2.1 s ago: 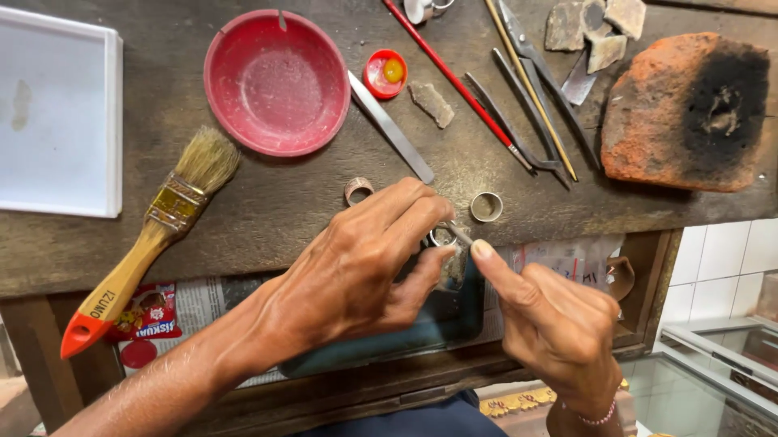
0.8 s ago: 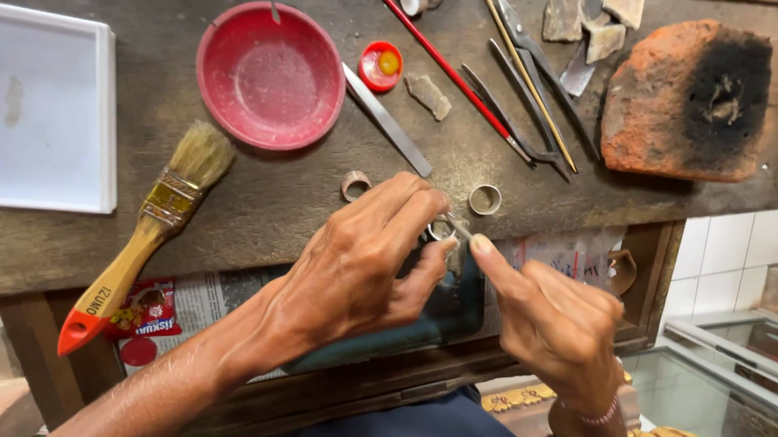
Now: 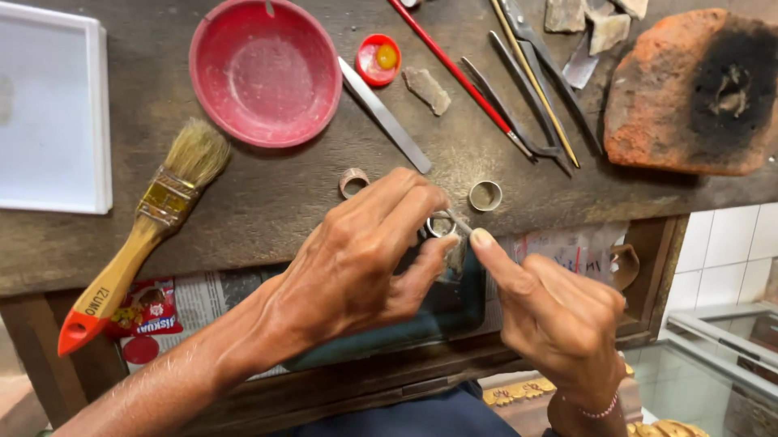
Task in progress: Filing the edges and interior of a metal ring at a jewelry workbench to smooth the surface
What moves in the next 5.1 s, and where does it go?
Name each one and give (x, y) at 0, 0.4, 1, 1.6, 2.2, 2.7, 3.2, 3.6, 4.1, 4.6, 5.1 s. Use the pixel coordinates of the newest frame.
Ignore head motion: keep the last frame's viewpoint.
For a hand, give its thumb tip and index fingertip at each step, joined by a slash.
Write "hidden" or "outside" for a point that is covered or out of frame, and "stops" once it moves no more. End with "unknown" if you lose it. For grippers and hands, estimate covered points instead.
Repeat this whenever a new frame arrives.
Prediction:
small metal file: (463, 227) (470, 241) (470, 239) (471, 244) (465, 232) (461, 234) (461, 234) (470, 248) (465, 234) (471, 246) (467, 243)
right hand: (523, 260)/(481, 239) (517, 272)/(490, 254) (520, 273)/(493, 257) (522, 275)/(492, 258) (523, 263)/(485, 248) (513, 270)/(485, 249) (509, 274)/(482, 252) (526, 279)/(494, 263) (519, 275)/(487, 251) (523, 281)/(495, 264) (518, 277)/(489, 255)

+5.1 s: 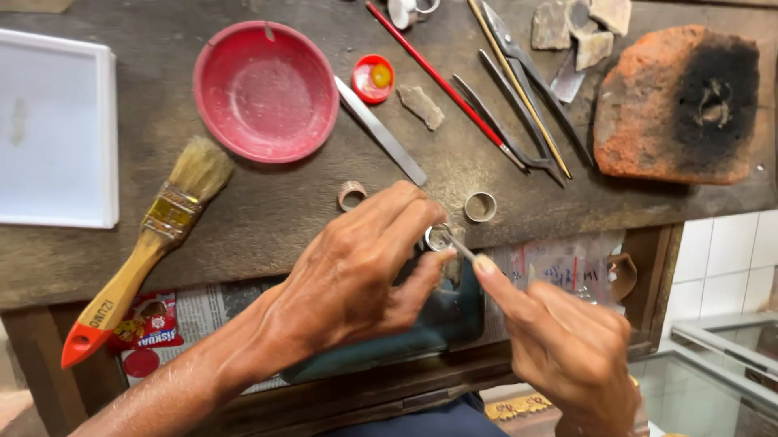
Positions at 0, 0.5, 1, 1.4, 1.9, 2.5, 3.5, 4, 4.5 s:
left hand: (447, 249)/(442, 225) (449, 246)/(441, 227) (446, 246)/(440, 226) (445, 248)/(438, 223) (445, 250)/(439, 226) (445, 250)/(439, 226) (429, 261)/(442, 229) (445, 250)/(439, 224) (443, 249)/(443, 226)

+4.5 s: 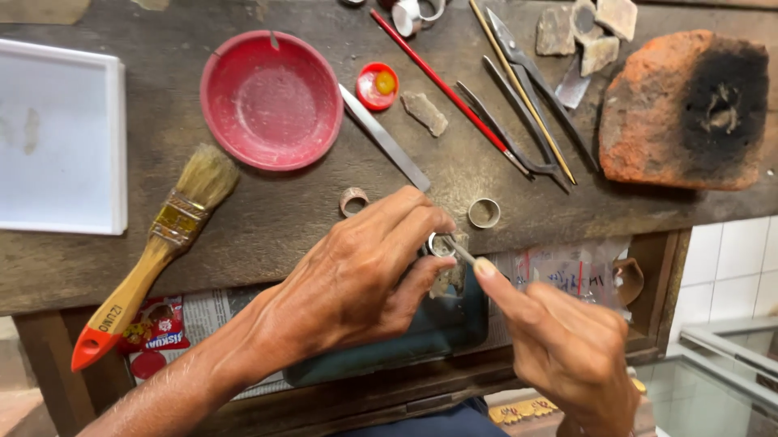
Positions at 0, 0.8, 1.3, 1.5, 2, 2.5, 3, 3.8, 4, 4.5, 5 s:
right hand: (510, 292)/(488, 270) (510, 275)/(481, 259) (515, 283)/(492, 268) (501, 281)/(483, 258) (506, 275)/(481, 259) (507, 277)/(483, 263) (502, 266)/(476, 250) (506, 283)/(483, 266) (496, 279)/(474, 258) (492, 280)/(473, 261) (487, 294)/(475, 271)

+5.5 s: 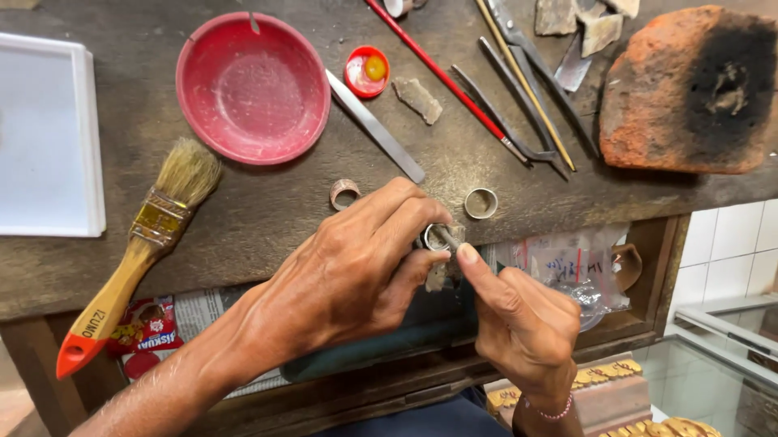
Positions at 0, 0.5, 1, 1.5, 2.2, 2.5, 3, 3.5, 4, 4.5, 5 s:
silver ring: (436, 238) (434, 239) (434, 240) (443, 245) (475, 286) (507, 354) (479, 335) (470, 329) (472, 327) (464, 331) (461, 326)
small metal file: (450, 239) (454, 251) (451, 239) (456, 256) (489, 277) (512, 293) (489, 315) (496, 306) (492, 291) (474, 282) (469, 277)
left hand: (428, 247)/(441, 227) (435, 251)/(438, 227) (433, 255)/(440, 227) (449, 262)/(451, 234) (480, 299)/(488, 269) (511, 377)/(514, 337) (476, 363)/(475, 319) (463, 343)/(462, 321) (469, 357)/(454, 335) (473, 357)/(464, 311) (473, 355)/(465, 312)
right hand: (482, 275)/(466, 250) (488, 289)/(470, 267) (485, 278)/(470, 250) (472, 293)/(479, 264) (499, 310)/(508, 281) (517, 328)/(503, 297) (486, 332)/(481, 322) (490, 324)/(479, 313) (493, 311)/(474, 304) (479, 304)/(463, 293) (477, 300)/(463, 290)

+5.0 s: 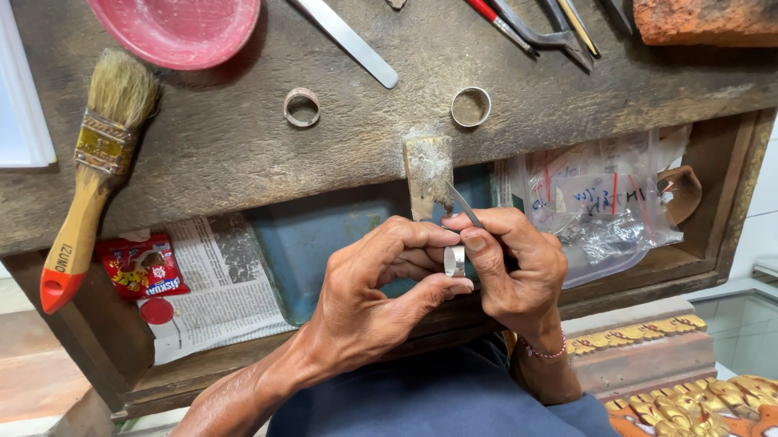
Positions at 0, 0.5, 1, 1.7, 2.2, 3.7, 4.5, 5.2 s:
small metal file: (466, 208) (457, 203) (458, 203) (455, 205) (454, 205) (448, 206) (432, 207) (433, 207)
left hand: (463, 290)/(452, 242) (459, 284)/(448, 241) (449, 280)/(447, 248) (445, 279)/(447, 252) (449, 281)/(446, 250) (453, 282)/(444, 254) (454, 291)/(442, 255) (443, 287)/(435, 246)
right hand: (475, 232)/(460, 223) (468, 230)/(456, 221) (468, 231)/(455, 222) (466, 232)/(450, 223) (465, 230)/(452, 222) (460, 230)/(448, 223) (453, 236)/(445, 228) (452, 236)/(446, 226)

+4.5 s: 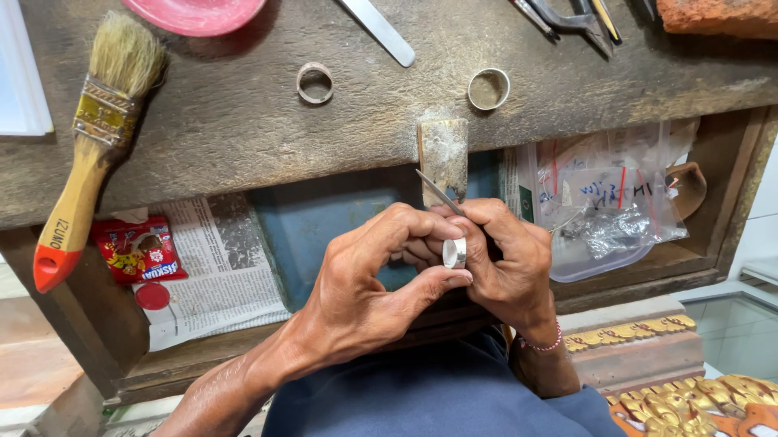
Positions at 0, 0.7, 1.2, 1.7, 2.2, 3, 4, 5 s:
silver ring: (455, 252) (448, 249) (401, 201) (423, 144) (421, 136) (407, 118) (412, 122) (409, 125)
small metal file: (440, 194) (442, 195) (480, 206) (465, 157) (461, 166) (454, 163) (456, 151) (464, 152)
left hand: (465, 278)/(454, 241) (454, 274)/(447, 232) (417, 219)/(405, 191) (428, 166)/(428, 121) (430, 157)/(435, 111) (417, 135)/(422, 105) (416, 140)/(418, 113) (416, 143)/(417, 113)
right hand: (461, 224)/(453, 217) (461, 224)/(454, 214) (499, 235)/(472, 208) (496, 208)/(496, 173) (491, 211)/(487, 187) (513, 202)/(483, 177) (512, 193)/(480, 167) (546, 168)/(492, 158)

